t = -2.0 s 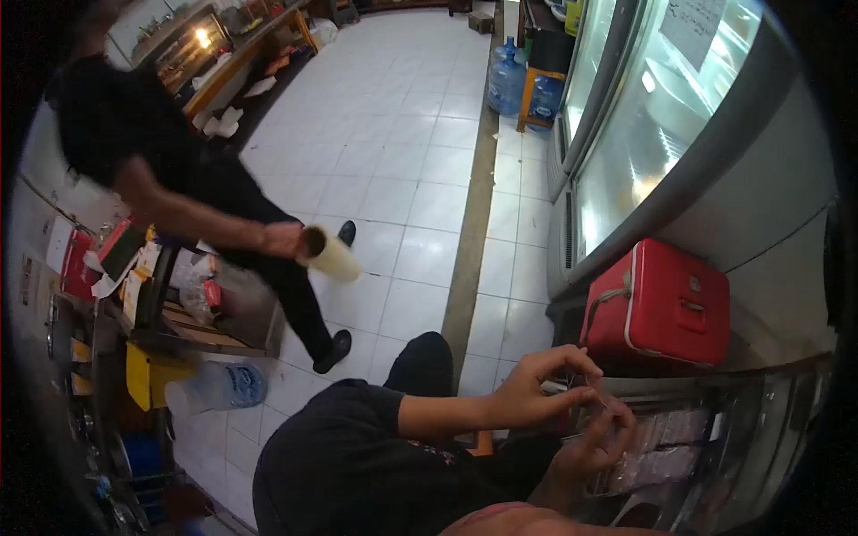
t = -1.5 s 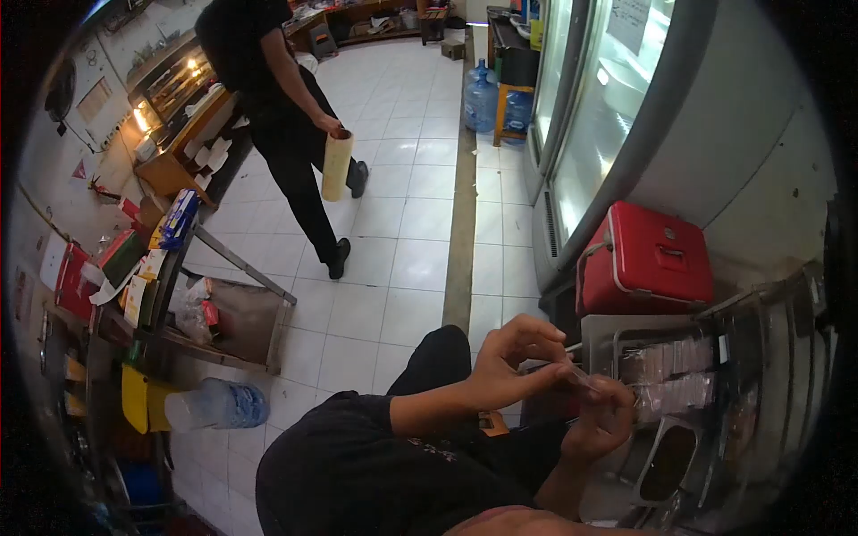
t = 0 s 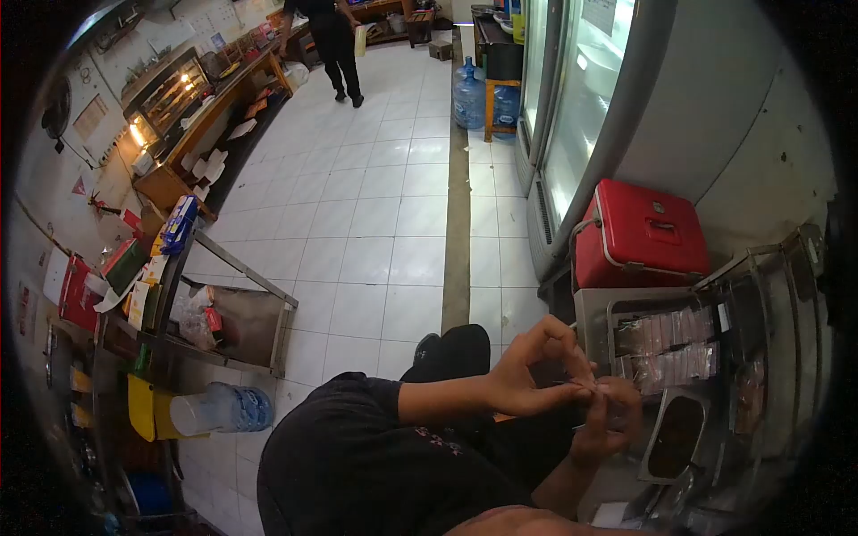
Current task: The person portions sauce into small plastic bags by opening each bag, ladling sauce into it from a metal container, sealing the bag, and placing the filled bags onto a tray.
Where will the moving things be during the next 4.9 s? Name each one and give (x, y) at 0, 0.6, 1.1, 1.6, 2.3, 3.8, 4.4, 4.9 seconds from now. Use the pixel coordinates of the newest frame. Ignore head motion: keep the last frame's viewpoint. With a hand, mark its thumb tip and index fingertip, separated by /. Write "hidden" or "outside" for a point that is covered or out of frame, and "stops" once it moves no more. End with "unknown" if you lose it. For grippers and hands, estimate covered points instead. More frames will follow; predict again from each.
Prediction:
small clear plastic bag: (587, 385) (592, 382) (590, 388) (657, 331) (624, 415) (582, 352) (602, 418) (615, 387)
left hand: (579, 392)/(571, 352) (571, 372)/(574, 339) (577, 376)/(588, 369) (650, 337)/(654, 318) (614, 406)/(623, 394) (565, 343)/(571, 334) (588, 416)/(595, 404) (593, 415)/(594, 407)
right hand: (596, 395)/(601, 390) (602, 393)/(607, 391) (610, 386)/(618, 380) (618, 435)/(627, 431) (646, 418)/(641, 399) (609, 370)/(609, 370) (604, 413)/(605, 410) (612, 409)/(615, 406)

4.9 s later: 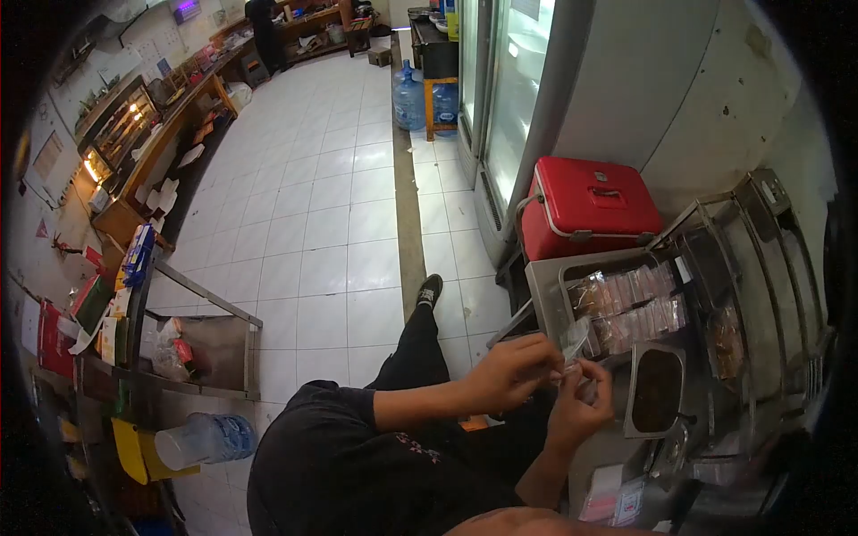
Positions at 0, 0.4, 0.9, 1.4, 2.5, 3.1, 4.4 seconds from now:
small clear plastic bag: (574, 343) (538, 369) (526, 359) (558, 366) (647, 368) (624, 415) (647, 372)
black-handled ladle: hidden hidden hidden hidden (674, 421) (637, 446) (677, 432)
metal sauce container: (656, 390) (656, 390) (656, 390) (656, 390) (662, 397) (662, 415) (667, 407)
left hand: (556, 374)/(556, 366) (546, 351)/(542, 335) (527, 372)/(546, 335) (558, 383)/(574, 354) (655, 351)/(659, 358) (628, 405)/(626, 406) (647, 383)/(652, 363)
right hand: (577, 366)/(579, 363) (545, 376)/(539, 369) (530, 382)/(533, 371) (677, 416)/(681, 406) (687, 432)/(687, 427) (645, 479)/(641, 471) (684, 476)/(680, 463)

